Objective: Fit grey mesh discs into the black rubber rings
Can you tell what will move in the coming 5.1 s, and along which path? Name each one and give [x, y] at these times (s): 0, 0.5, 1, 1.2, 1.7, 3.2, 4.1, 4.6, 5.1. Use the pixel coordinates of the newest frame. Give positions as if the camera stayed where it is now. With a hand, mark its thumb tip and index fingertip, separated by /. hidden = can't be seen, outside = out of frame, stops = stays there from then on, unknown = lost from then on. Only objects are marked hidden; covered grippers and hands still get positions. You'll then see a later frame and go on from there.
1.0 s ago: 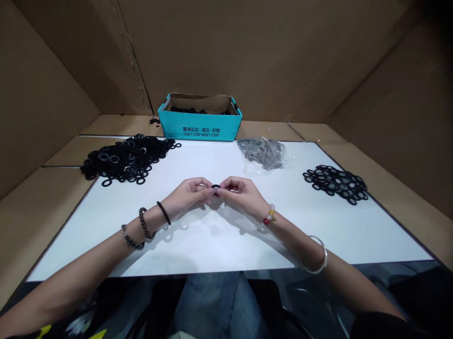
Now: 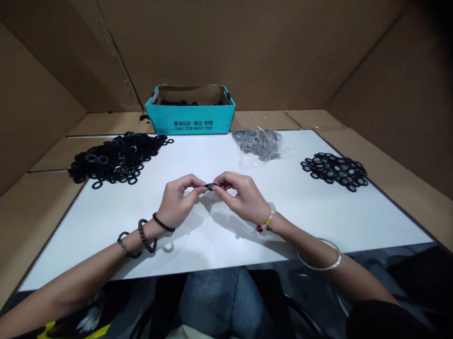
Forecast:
black rubber ring: [210, 186] [210, 185] [211, 187] [212, 189] [212, 187] [210, 193] [211, 194] [252, 155] hidden
grey mesh disc: [210, 187] [210, 187] [211, 188] [212, 190] [212, 189] [210, 194] [210, 194] [252, 155] hidden
left hand: [205, 188]/[204, 190] [206, 187]/[205, 190] [206, 188]/[205, 191] [207, 191]/[207, 194] [212, 189]/[208, 190] [215, 195]/[209, 196] [213, 194]/[211, 196] [196, 173]/[193, 173] [141, 152]/[134, 152]
right hand: [214, 187]/[215, 191] [215, 186]/[216, 190] [214, 188]/[216, 193] [214, 191]/[216, 195] [210, 192]/[217, 196] [213, 197]/[223, 207] [212, 198]/[211, 188] [250, 161]/[251, 152] [304, 159]/[313, 164]

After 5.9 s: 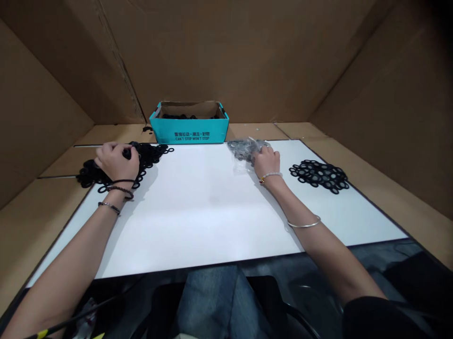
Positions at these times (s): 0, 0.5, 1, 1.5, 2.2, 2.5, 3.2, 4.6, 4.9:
black rubber ring: [127, 153] [147, 162] [179, 164] [200, 180] [210, 187] [209, 189] [210, 190] [210, 195] [208, 194]
grey mesh disc: hidden hidden hidden [219, 173] [211, 187] [210, 189] [210, 191] [210, 196] [208, 196]
left hand: [134, 148]/[133, 148] [157, 156]/[159, 157] [177, 165]/[177, 167] [200, 180]/[198, 182] [212, 190]/[207, 191] [211, 190]/[208, 193] [206, 191]/[207, 193] [212, 198]/[213, 200] [209, 196]/[209, 198]
right hand: [258, 157]/[253, 157] [256, 155]/[254, 157] [255, 153]/[252, 155] [221, 171]/[222, 177] [212, 186]/[212, 189] [212, 187]/[213, 192] [214, 190]/[213, 194] [213, 193]/[217, 199] [213, 194]/[215, 199]

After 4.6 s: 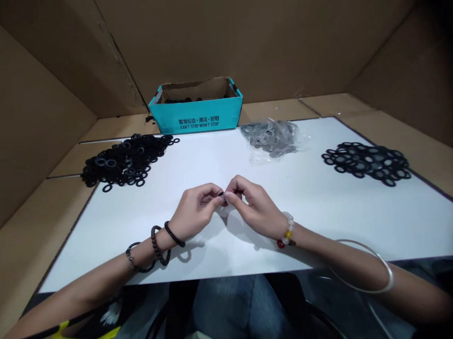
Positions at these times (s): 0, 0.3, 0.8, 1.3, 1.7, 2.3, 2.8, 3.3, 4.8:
left hand: [225, 198]/[226, 200] [220, 195]/[221, 197] [225, 195]/[221, 196] [224, 198]/[218, 197] [227, 197]/[220, 198] [228, 205]/[217, 202] [231, 211]/[225, 200] [230, 208]/[229, 201] [221, 196]/[216, 199]
right hand: [226, 193]/[231, 200] [226, 194]/[229, 200] [225, 189]/[229, 199] [225, 199]/[231, 210] [225, 192]/[230, 205] [227, 188]/[231, 205] [231, 191]/[228, 204] [228, 192]/[230, 202] [223, 198]/[220, 186]

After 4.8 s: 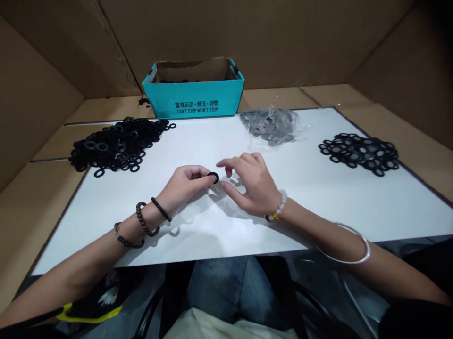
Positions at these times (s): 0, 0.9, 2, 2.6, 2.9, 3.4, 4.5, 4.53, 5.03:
black rubber ring: [213, 178] [219, 182] [216, 182] [217, 183] [215, 182] [215, 181] [214, 180] [215, 181] [238, 144]
grey mesh disc: [213, 178] [219, 182] [216, 182] [217, 183] [215, 182] [215, 181] [214, 180] [215, 181] [238, 144]
left hand: [218, 180]/[214, 184] [223, 183]/[217, 188] [221, 184]/[215, 188] [222, 184]/[216, 186] [222, 183]/[217, 185] [220, 181]/[214, 185] [218, 181]/[215, 184] [219, 182]/[215, 185] [209, 171]/[208, 160]
right hand: [221, 183]/[218, 171] [217, 185]/[225, 178] [215, 186]/[219, 180] [214, 187]/[220, 180] [219, 188]/[212, 177] [218, 187]/[212, 174] [216, 185]/[212, 176] [215, 185]/[214, 177] [242, 148]/[242, 140]

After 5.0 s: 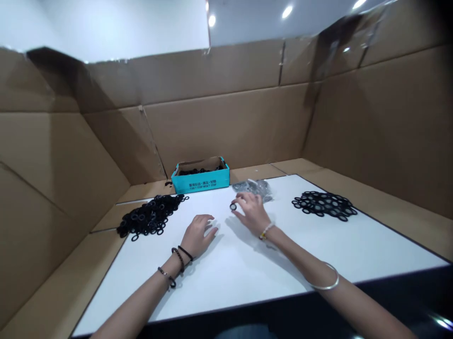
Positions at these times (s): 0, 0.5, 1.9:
left hand: [216, 228]/[215, 220] [213, 227]/[208, 215] outside
right hand: [236, 210]/[235, 204] [315, 203]/[309, 197] outside

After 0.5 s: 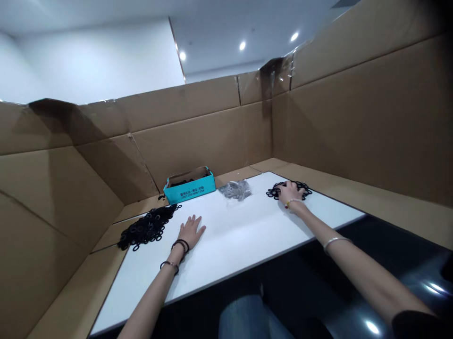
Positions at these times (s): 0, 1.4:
left hand: [205, 226]/[200, 218] outside
right hand: [281, 191]/[277, 188] [338, 337]/[327, 308]

